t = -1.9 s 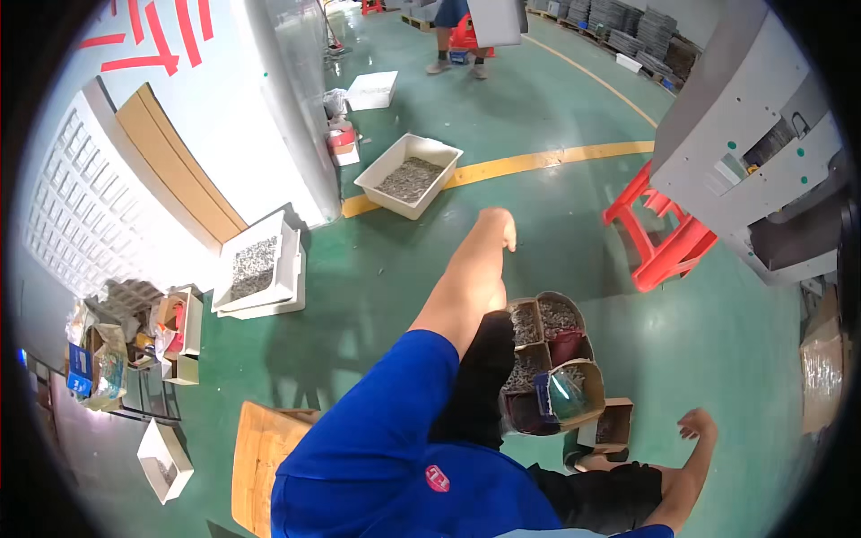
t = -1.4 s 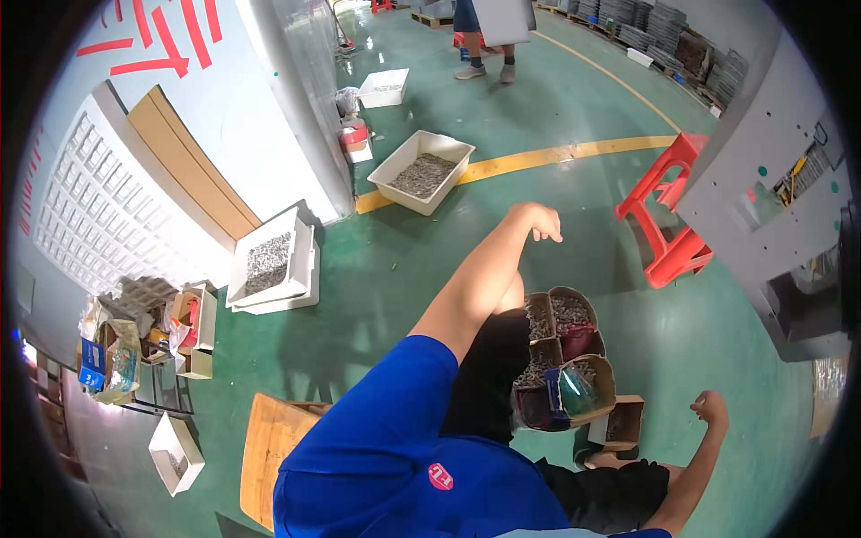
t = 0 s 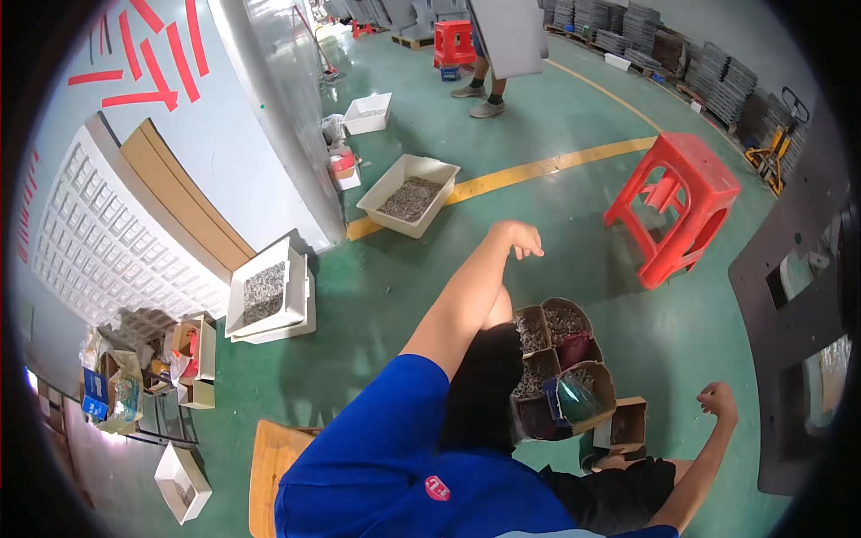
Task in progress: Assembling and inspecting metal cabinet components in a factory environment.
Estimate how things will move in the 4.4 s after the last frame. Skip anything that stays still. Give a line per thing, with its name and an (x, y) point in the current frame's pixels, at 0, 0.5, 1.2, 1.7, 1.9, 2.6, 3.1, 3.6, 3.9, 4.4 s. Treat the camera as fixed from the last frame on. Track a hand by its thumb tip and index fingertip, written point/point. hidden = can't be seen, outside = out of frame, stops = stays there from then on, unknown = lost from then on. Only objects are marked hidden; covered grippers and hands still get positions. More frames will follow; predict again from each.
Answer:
gray metal cabinet frame: (511, 34) (511, 34) (511, 34) (511, 34) (511, 34) (617, 41) (559, 3) (501, 6) (514, 20) (539, 51)
left hand: (541, 257)/(536, 252) (541, 258)/(537, 252) (541, 258)/(537, 251) (540, 258)/(535, 250) (543, 255)/(539, 241) (596, 129)/(618, 108) (532, 112)/(532, 78) (455, 93)/(405, 64) (436, 92)/(405, 67) (427, 101)/(411, 75)

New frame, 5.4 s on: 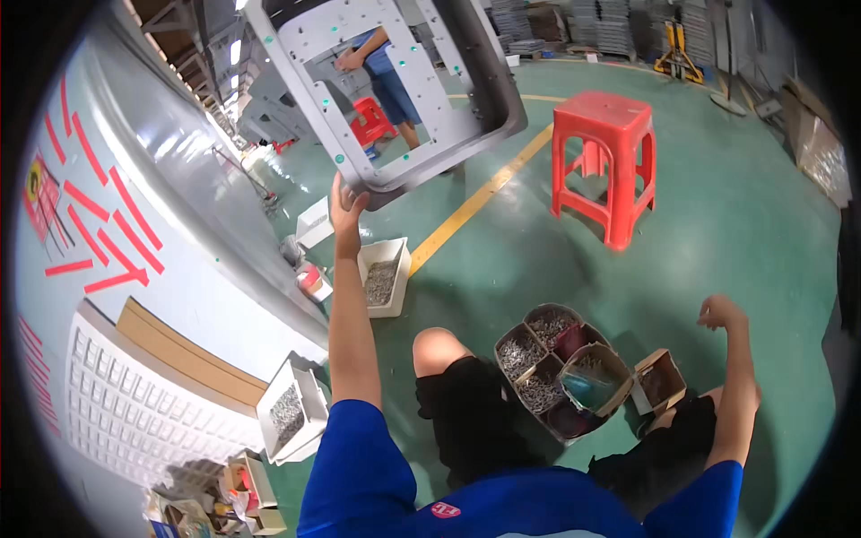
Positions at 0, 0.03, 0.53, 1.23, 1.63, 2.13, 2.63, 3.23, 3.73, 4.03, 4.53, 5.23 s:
gray metal cabinet frame: (387, 87) (389, 85) (406, 75) (482, 115) (555, 80) (555, 80) (513, 91) (496, 37) (569, 70) stops
left hand: (366, 192)/(341, 173) (367, 192)/(342, 174) (371, 193)/(348, 175) (468, 211)/(449, 182) (490, 207)/(478, 199) (499, 211)/(482, 199) (490, 211)/(469, 183) (500, 216)/(487, 180) (532, 229)/(535, 205) (519, 226)/(519, 239) (497, 277)/(496, 275) (499, 281)/(498, 277)

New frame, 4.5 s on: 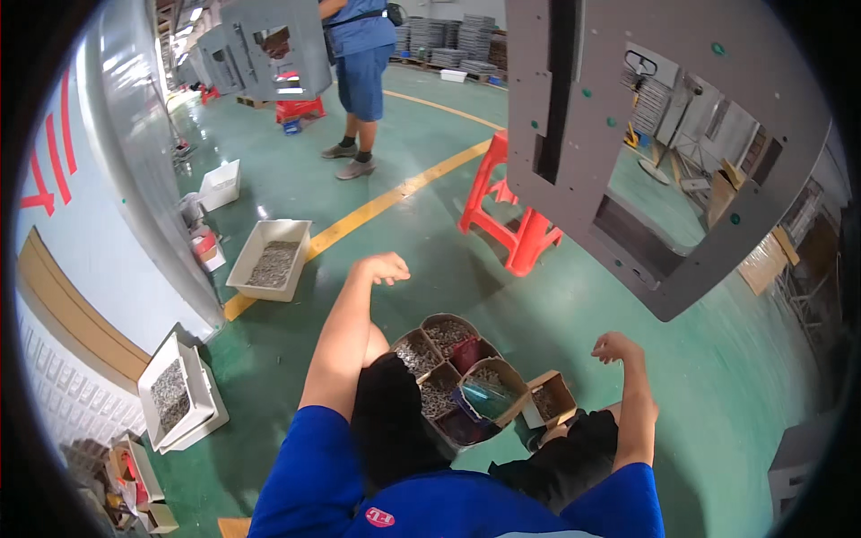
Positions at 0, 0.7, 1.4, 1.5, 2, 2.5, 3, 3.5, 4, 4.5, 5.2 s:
handful of small metal screws: hidden hidden hidden hidden hidden hidden (431, 390) (433, 394) (433, 389) (423, 379) (440, 346)
left hand: (405, 279)/(402, 277) (407, 283)/(404, 279) (410, 284)/(405, 279) (409, 283)/(405, 279) (408, 286)/(401, 281) (441, 344)/(440, 340) (443, 402)/(447, 391) (440, 397)/(441, 398) (441, 386)/(441, 384) (431, 370)/(434, 377) (438, 328)/(437, 344)
right hand: (593, 355)/(596, 352) (597, 354)/(599, 353) (600, 355)/(601, 355) (600, 354)/(601, 354) (606, 357)/(608, 357) (609, 357)/(611, 356) (614, 371)/(615, 367) (613, 373)/(614, 373) (609, 373)/(610, 373) (605, 363)/(607, 363) (587, 347)/(584, 350)

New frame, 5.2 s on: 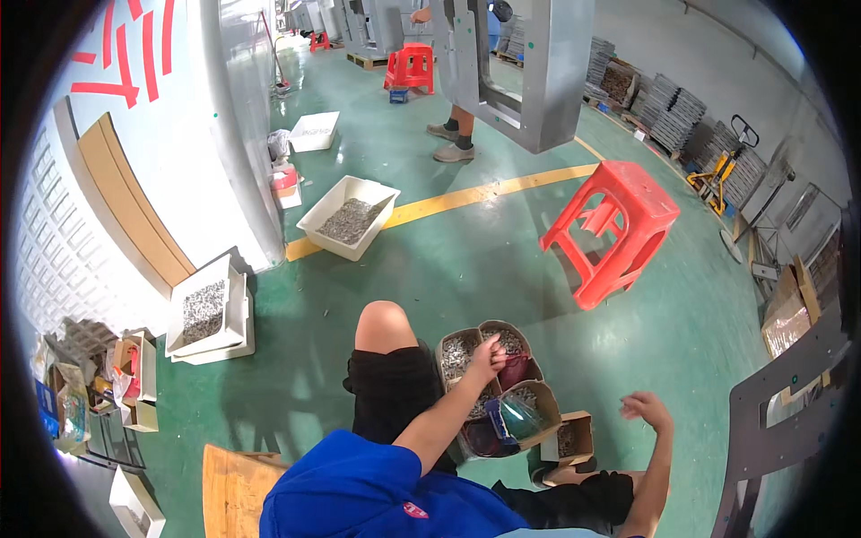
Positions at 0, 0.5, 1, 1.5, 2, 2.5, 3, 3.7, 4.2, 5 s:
gray metal cabinet frame: (514, 70) (514, 70) (514, 70) (514, 70) (603, 86) (566, 46) (483, 65) (591, 125) (584, 73) (597, 120)
handful of small metal screws: (495, 354) (641, 369) (664, 365) (691, 382) (687, 387) (681, 388) (672, 389) (667, 376) stops
left hand: (499, 336)/(493, 351) (664, 370)/(647, 373) (686, 383)/(683, 374) (685, 319)/(689, 310) (611, 156)/(623, 137) (552, 159)/(569, 118) (420, 117)/(359, 67) (484, 126)/(466, 82) (454, 116)/(444, 82) (486, 132)/(472, 81)
right hand: (630, 402)/(625, 405) (657, 356)/(641, 337) (672, 368)/(662, 348) (707, 375)/(700, 382) (705, 373)/(695, 383) (699, 377)/(689, 388) (687, 375)/(678, 386) (681, 365)/(671, 366) (671, 361)/(665, 359) (671, 364)/(666, 360)

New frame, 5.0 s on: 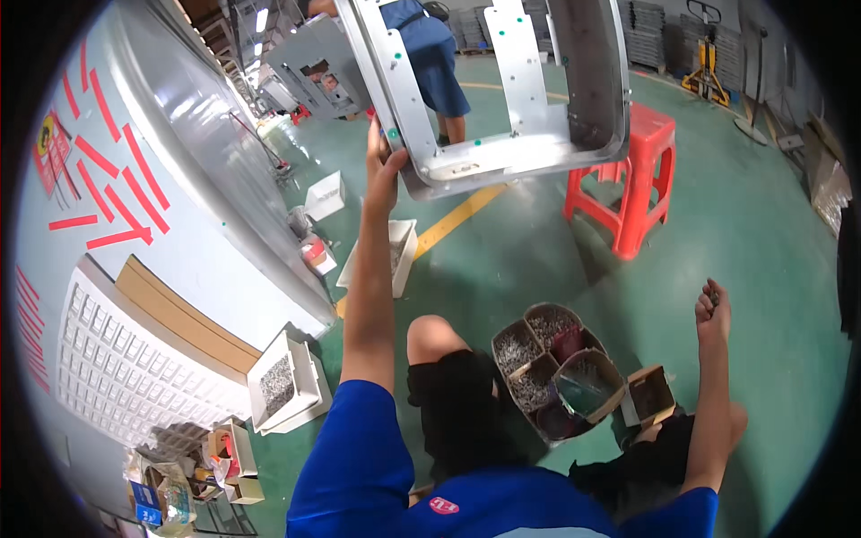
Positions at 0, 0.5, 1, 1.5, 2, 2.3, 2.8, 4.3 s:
gray metal cabinet frame: (484, 87) (544, 103) (567, 124) (674, 94) (682, 116) (705, 120) (714, 97) (806, 229)
handful of small metal screws: (712, 300) (707, 299) (701, 299) (703, 309) (703, 291) (697, 293) (681, 299) (487, 208)
left hand: (405, 152)/(385, 113) (458, 157)/(424, 108) (557, 203)/(479, 134) (517, 209)/(487, 182) (596, 262)/(571, 205) (601, 272)/(591, 220) (586, 266)/(589, 225) (468, 192)/(483, 202)
right hand: (715, 282)/(709, 280) (709, 281)/(704, 277) (702, 281)/(697, 276) (705, 284)/(702, 287) (706, 268)/(702, 276) (701, 274)/(698, 282) (679, 281)/(676, 289) (690, 307)/(693, 295)

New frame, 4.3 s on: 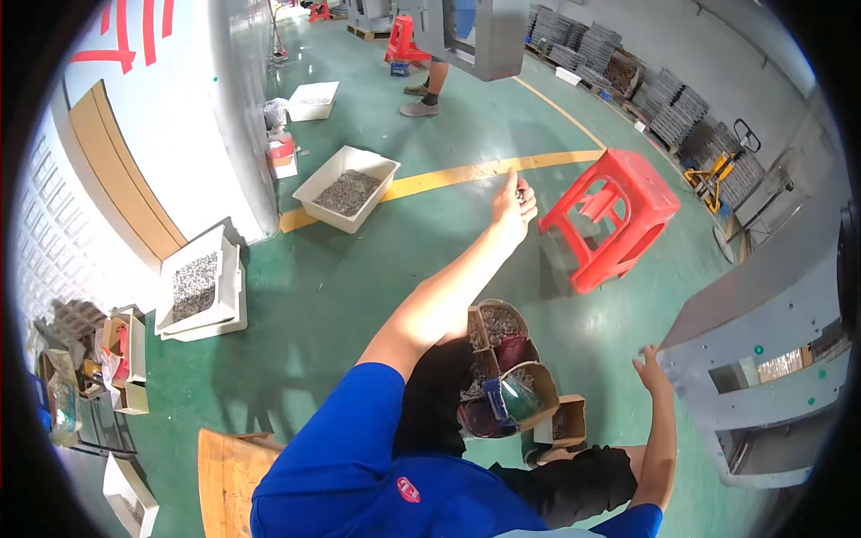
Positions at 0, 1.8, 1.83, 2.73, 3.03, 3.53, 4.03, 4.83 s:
gray metal cabinet frame: (767, 356) (767, 400) (767, 400) (767, 400) (767, 400) (767, 400) (767, 400) hidden
gray metal cabinet frame: (471, 34) (471, 34) (471, 34) (471, 34) (471, 34) (471, 34) (551, 60) (501, 36)
handful of small metal screws: (521, 196) (511, 228) (509, 228) (511, 230) (514, 232) (527, 230) (567, 143) (447, 119)
left hand: (510, 172)/(520, 189) (507, 208)/(522, 210) (503, 207)/(521, 210) (510, 214)/(519, 209) (513, 216)/(522, 210) (534, 208)/(544, 205) (580, 133)/(578, 121) (474, 96)/(485, 92)
right hand: (636, 364)/(642, 355) (601, 375)/(606, 367) stops

